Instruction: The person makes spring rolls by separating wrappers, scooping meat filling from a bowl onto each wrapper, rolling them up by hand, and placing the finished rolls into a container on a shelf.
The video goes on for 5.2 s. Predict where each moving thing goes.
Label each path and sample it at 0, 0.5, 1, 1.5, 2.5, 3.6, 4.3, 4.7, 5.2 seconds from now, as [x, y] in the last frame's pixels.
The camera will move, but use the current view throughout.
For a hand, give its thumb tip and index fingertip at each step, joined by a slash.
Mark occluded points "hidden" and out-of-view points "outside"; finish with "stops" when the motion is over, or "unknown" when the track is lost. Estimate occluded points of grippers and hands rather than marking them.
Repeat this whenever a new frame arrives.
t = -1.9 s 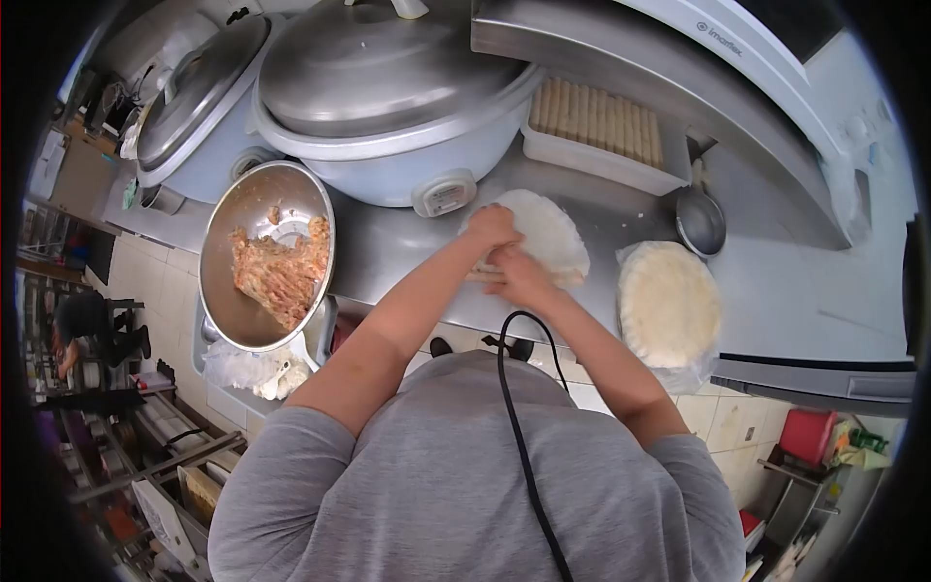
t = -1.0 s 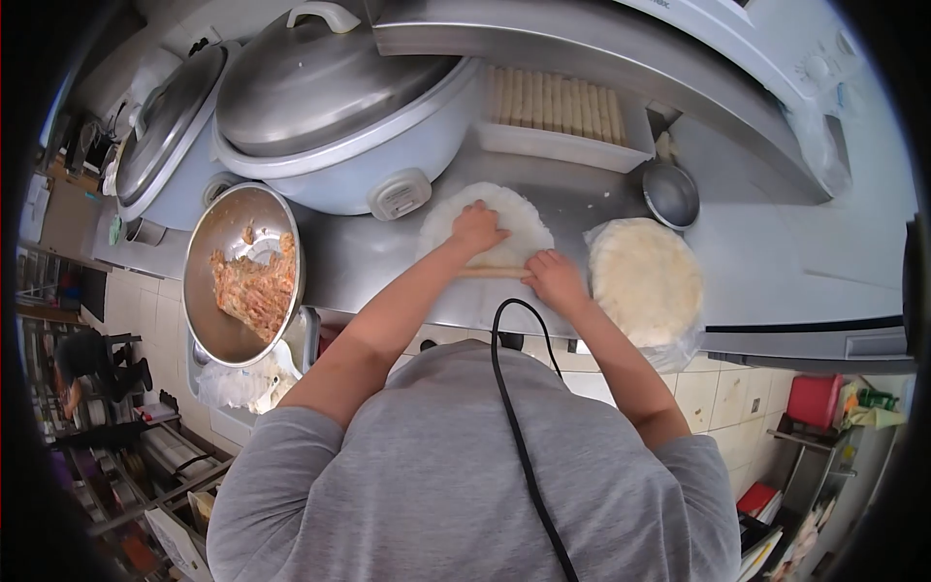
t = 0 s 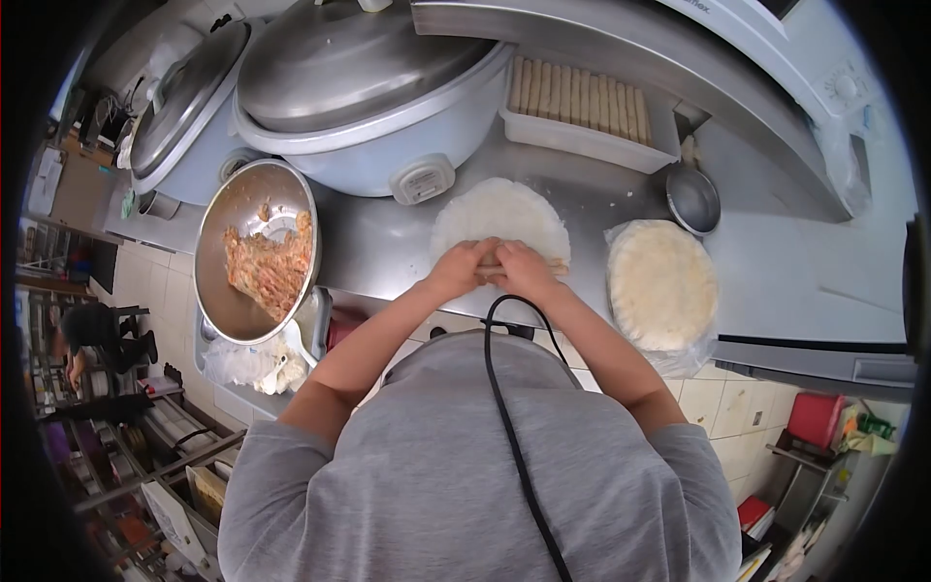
spring roll (wrapper with filling): [500, 244] [498, 245] [497, 245] [498, 232] [508, 211] [489, 249] [482, 252] [499, 256] [503, 239]
left hand: [481, 280]/[498, 239] [448, 264]/[445, 258] [476, 275]/[483, 260] [476, 253]/[481, 226] [501, 225]/[504, 207] [463, 261]/[463, 240] [460, 260]/[458, 244] [461, 262]/[459, 244] [494, 252]/[495, 220]
right hand: [491, 278]/[500, 261] [543, 266]/[546, 259] [513, 274]/[509, 260] [518, 248]/[516, 227] [528, 219]/[525, 210] [508, 265]/[502, 233] [489, 274]/[462, 231] [562, 287]/[537, 253] [519, 250]/[516, 232]

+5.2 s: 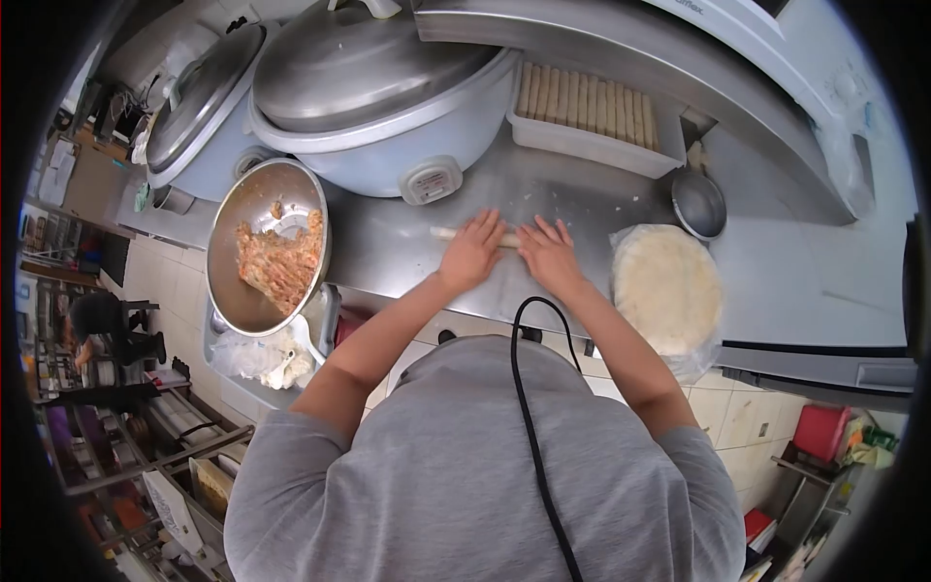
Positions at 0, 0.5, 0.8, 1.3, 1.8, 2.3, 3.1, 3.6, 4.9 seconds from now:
spring roll (wrapper with filling): [508, 240] [510, 225] [510, 272] [540, 227] [512, 217] [492, 228] [476, 239] [499, 220] [477, 218]
left hand: [498, 253]/[500, 222] [499, 235]/[506, 216] [496, 281]/[501, 259] [545, 246]/[548, 227] [537, 226]/[536, 227] [525, 235]/[521, 240] [484, 166]/[471, 213] [490, 234]/[473, 173] [514, 215]/[497, 226]
right hand: [524, 252]/[521, 234] [538, 234]/[527, 222] [539, 282]/[530, 266] [541, 241]/[537, 219] [522, 218]/[525, 208] [482, 288]/[501, 224] [500, 268]/[513, 173] [499, 226]/[496, 211] [472, 281]/[492, 222]

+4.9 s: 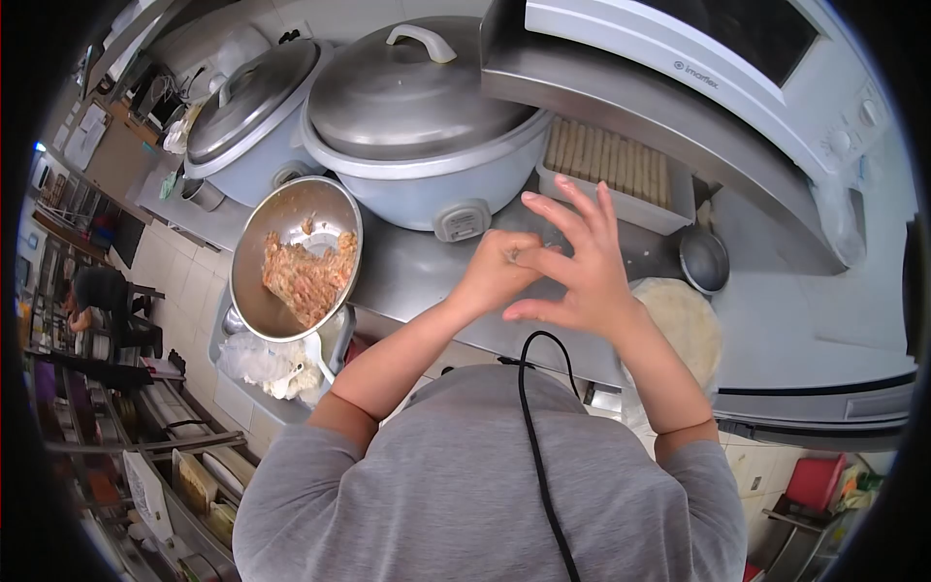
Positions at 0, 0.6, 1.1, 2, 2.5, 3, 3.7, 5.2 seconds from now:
spring roll (wrapper with filling): [514, 258] [523, 296] [534, 279] [582, 268] hidden hidden hidden hidden
clear plastic sheet: hidden hidden hidden hidden hidden [864, 178] hidden [597, 314]
left hand: [543, 259]/[527, 267] [561, 266]/[554, 273] [481, 262]/[481, 259] [478, 291]/[477, 288] [476, 291]/[475, 287] [476, 294]/[476, 289] [477, 292]/[475, 287] [547, 280]/[538, 244]
right hand: [507, 310]/[528, 262] [530, 287]/[541, 253] [535, 302]/[534, 274] [577, 266]/[584, 248] [664, 176]/[672, 161] [699, 242]/[702, 229] unknown

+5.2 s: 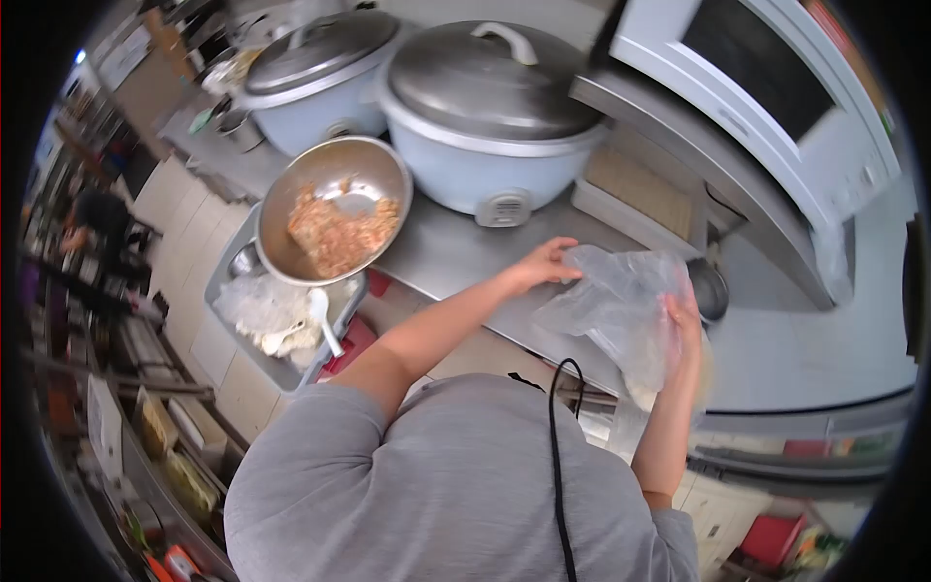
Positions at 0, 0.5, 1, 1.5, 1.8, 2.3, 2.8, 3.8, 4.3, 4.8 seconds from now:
clear plastic sheet: [618, 310] [642, 332] [622, 331] [621, 317] [638, 246] hidden hidden [644, 191] stops
round spring roll wrapper: hidden hidden hidden hidden hidden hidden hidden hidden [558, 297] [527, 286]
round spring roll wrapper: [669, 364] [669, 364] [669, 364] [669, 364] [669, 364] [669, 364] [669, 364] [685, 348] [563, 295] [566, 294]
left hand: [578, 272]/[571, 243] [602, 259]/[604, 262] [593, 252]/[599, 252] [598, 229]/[597, 221] [618, 159]/[621, 149] [614, 166]/[615, 154] [616, 163]/[616, 149] [572, 298]/[580, 280] [512, 281]/[514, 267] [528, 282]/[533, 276]
right hand: [668, 295]/[677, 265] [688, 376]/[703, 361] [692, 329]/[701, 324] [676, 326]/[673, 321] [703, 224]/[709, 218] [683, 237]/[687, 233] [687, 218]/[692, 214] [716, 342]/[714, 333] [632, 295]/[620, 289] [529, 297]/[532, 278]

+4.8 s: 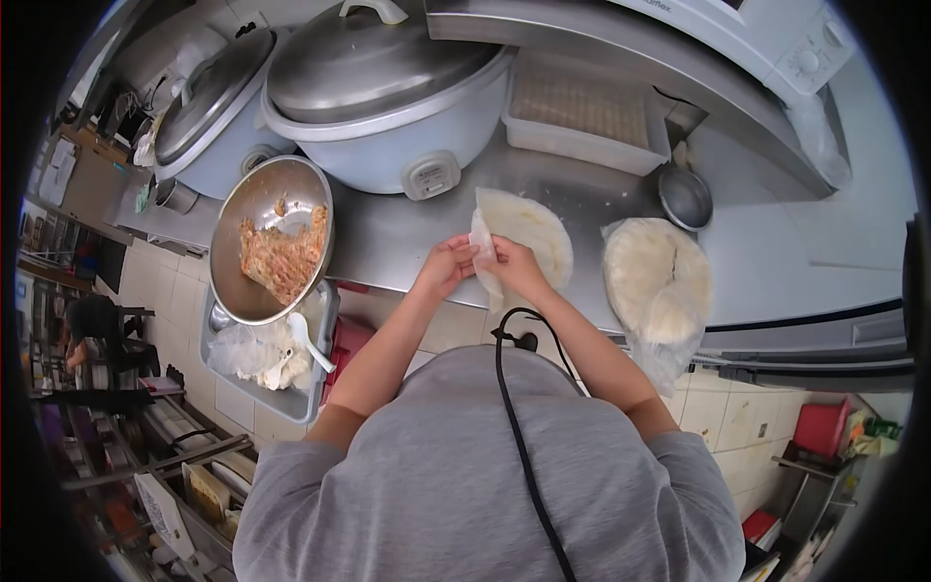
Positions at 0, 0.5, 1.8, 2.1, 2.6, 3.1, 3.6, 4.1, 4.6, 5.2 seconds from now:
round spring roll wrapper: [482, 247] [480, 254] [500, 250] [488, 249] [512, 230] [497, 205] stops
round spring roll wrapper: [524, 244] [525, 244] [657, 278] [655, 267] stops
left hand: [476, 245]/[481, 237] [475, 250]/[473, 237] [452, 249]/[456, 225] [421, 258]/[424, 235] [470, 276]/[476, 255] [229, 311]/[213, 307] [230, 296]/[217, 287] [231, 295]/[221, 286] [232, 295]/[226, 287] unknown
right hand: [482, 260]/[481, 239] [499, 256]/[501, 251] [701, 268]/[715, 253] [546, 257]/[545, 241] [553, 240]/[547, 223] [297, 262]/[279, 260] [290, 274]/[290, 280] [292, 269]/[290, 272] [290, 283]/[292, 284] [287, 295]/[287, 288]

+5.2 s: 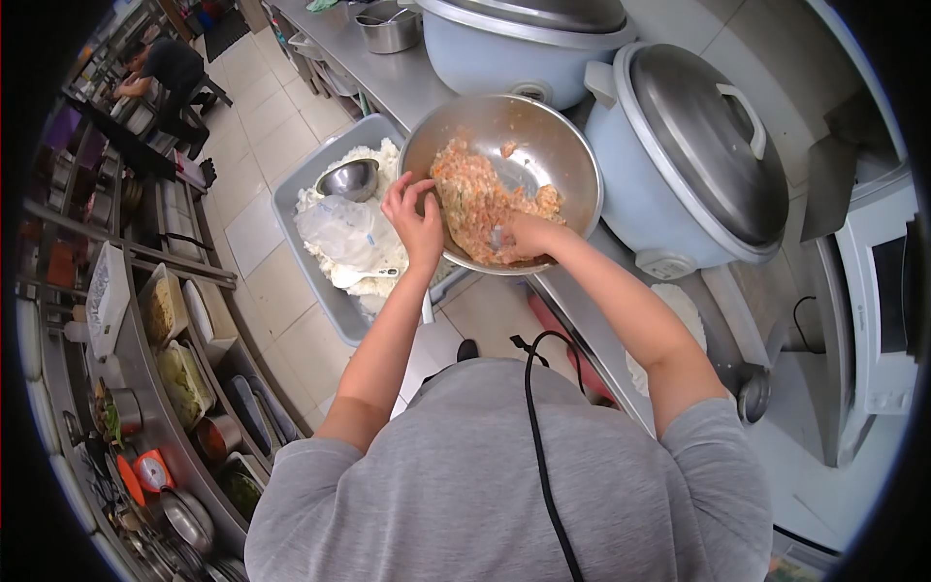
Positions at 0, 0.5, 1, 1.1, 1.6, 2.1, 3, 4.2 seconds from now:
portion of meat filling: hidden [520, 248] [531, 257] [572, 253] [671, 344] [673, 349] [658, 351] [643, 337]
right hand: [500, 257]/[499, 248] [499, 257]/[494, 248] [522, 262]/[516, 257] [572, 259]/[562, 253] [698, 337]/[697, 332] [670, 359]/[680, 345] [659, 363]/[662, 357] [641, 350]/[648, 337]

